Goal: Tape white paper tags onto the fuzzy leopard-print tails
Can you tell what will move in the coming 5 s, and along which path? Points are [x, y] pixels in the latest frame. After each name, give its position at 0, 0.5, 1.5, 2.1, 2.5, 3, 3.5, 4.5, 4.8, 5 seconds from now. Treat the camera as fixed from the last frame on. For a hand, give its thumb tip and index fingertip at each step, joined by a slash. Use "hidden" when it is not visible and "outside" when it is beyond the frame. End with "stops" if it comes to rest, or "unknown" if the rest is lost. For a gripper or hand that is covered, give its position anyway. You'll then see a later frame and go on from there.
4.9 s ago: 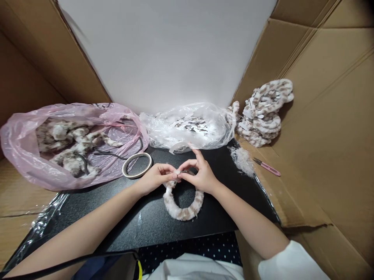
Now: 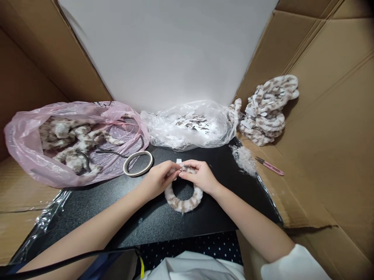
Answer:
fuzzy leopard-print tail: [183, 191] [182, 191] [184, 197] [183, 199] [182, 199] [179, 196] [180, 192] [183, 195] stops
white paper tape strip: [179, 163] [181, 169] [182, 164] [179, 169] [176, 178] [177, 178] [179, 179] [183, 172] stops
left hand: [177, 172]/[180, 171] [180, 175]/[183, 175] [183, 175]/[180, 176] [182, 175]/[173, 173] [179, 174]/[172, 174] [178, 178]/[177, 175] [177, 181]/[177, 180] [183, 183]/[183, 188] [182, 182]/[183, 184] [181, 179]/[182, 182]
right hand: [179, 175]/[178, 167] [187, 160]/[179, 168] [180, 168]/[193, 161] [181, 176]/[187, 170] [182, 177]/[181, 182] [182, 178]/[179, 181] [186, 165]/[185, 165] [179, 178]/[187, 165] stops

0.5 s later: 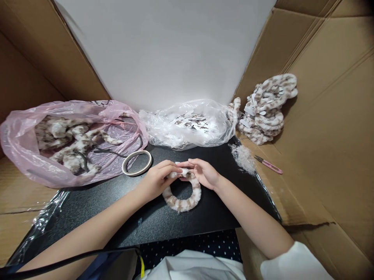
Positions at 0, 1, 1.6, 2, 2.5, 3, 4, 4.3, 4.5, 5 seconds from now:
fuzzy leopard-print tail: [182, 191] [184, 196] [183, 198] [182, 198] [179, 195] [179, 191] [183, 194] [183, 195] [182, 195] [183, 201]
white paper tape strip: [181, 168] [182, 163] [179, 168] [176, 177] [177, 177] [178, 178] [183, 171] [184, 169] [184, 169] [181, 173]
left hand: [179, 174]/[182, 174] [183, 174]/[180, 175] [181, 174]/[173, 173] [178, 173]/[172, 174] [178, 177]/[176, 174] [177, 181]/[176, 179] [182, 183]/[182, 187] [182, 181]/[183, 184] [181, 178]/[182, 181] [182, 185]/[177, 186]
right hand: [186, 159]/[178, 167] [180, 168]/[192, 160] [180, 175]/[187, 169] [182, 176]/[181, 181] [181, 177]/[179, 180] [185, 164]/[184, 164] [178, 177]/[187, 165] [182, 177]/[189, 166] [180, 176]/[189, 166] [178, 183]/[185, 170]

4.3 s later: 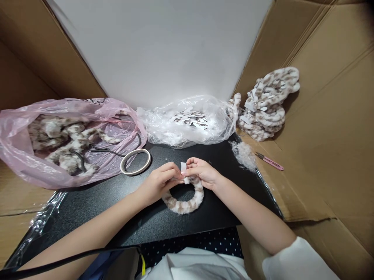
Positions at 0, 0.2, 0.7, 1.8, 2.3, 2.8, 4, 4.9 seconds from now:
white paper tape strip: [183, 167] [183, 167] [181, 172] [173, 165] [178, 174] [178, 178] [183, 172] [180, 176]
left hand: [182, 180]/[183, 182] [180, 177]/[181, 179] [182, 184]/[176, 185] [176, 170]/[174, 169] [177, 173]/[176, 169] [176, 177]/[174, 171] [179, 178]/[182, 180] [182, 177]/[184, 176]
right hand: [181, 175]/[188, 164] [180, 175]/[188, 164] [177, 182]/[185, 168] [183, 177]/[180, 183] [177, 175]/[180, 180] [177, 179]/[179, 183] [181, 169]/[187, 163] [181, 176]/[182, 177]

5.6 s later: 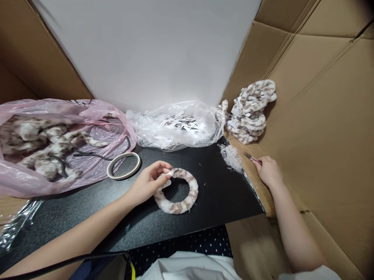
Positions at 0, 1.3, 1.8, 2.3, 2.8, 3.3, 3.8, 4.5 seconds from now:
pink thread snips: [256, 161] [185, 183] [185, 183] [184, 184] [181, 183] [182, 182] [193, 180] [257, 162]
left hand: [173, 176]/[171, 171] [175, 180]/[167, 182] [173, 182]/[169, 186] [173, 182]/[167, 185] [175, 180]/[162, 182] [175, 181]/[163, 184] [173, 179]/[161, 181] [174, 173]/[168, 170]
right hand: [254, 161]/[256, 163] [187, 183]/[189, 194] [186, 183]/[188, 193] [185, 185]/[186, 193] [181, 182]/[185, 195] [181, 183]/[184, 193] [194, 177]/[191, 185] [231, 155]/[230, 151]

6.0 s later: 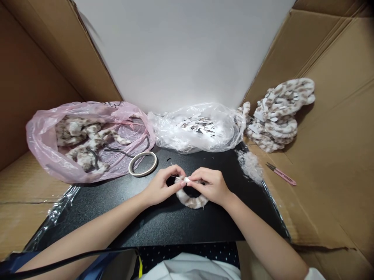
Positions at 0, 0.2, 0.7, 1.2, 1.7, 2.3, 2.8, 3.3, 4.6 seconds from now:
fuzzy leopard-print tail: [192, 193] [192, 193] [189, 201] [187, 205] [188, 203] [187, 200] [278, 98] [287, 99] hidden
left hand: [186, 181]/[185, 179] [186, 183]/[187, 185] [185, 177]/[185, 192] [188, 184]/[183, 192] [182, 181]/[185, 190] [181, 180]/[182, 189] [178, 170]/[182, 170] [183, 177]/[184, 179] [49, 66]/[56, 87]
right hand: [189, 184]/[188, 184] [189, 184]/[188, 185] [187, 177]/[189, 180] [184, 180]/[188, 181] [185, 180]/[187, 181] [182, 189]/[182, 179] [293, 81]/[292, 80] [285, 113]/[294, 105] [214, 167]/[208, 170]

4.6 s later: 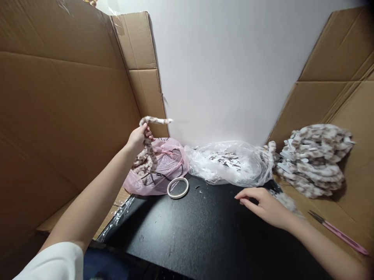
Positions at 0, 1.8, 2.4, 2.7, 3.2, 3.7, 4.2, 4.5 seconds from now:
fuzzy leopard-print tail: [147, 137] [232, 187] [245, 193] [227, 203] [223, 212] [222, 216] [220, 220] [220, 221]
left hand: [149, 123]/[149, 133] [212, 192]/[202, 202] [232, 203]/[230, 191] [234, 190]/[232, 202] [229, 202]/[226, 209] [226, 199]/[220, 206] [225, 200]/[218, 208] [227, 202]/[222, 212]
right hand: [242, 199]/[236, 202] [292, 162]/[285, 168] [252, 178]/[247, 178] [238, 183]/[237, 176] [229, 196]/[231, 197] [221, 203]/[226, 201] [225, 203]/[225, 198] [225, 203]/[225, 201]

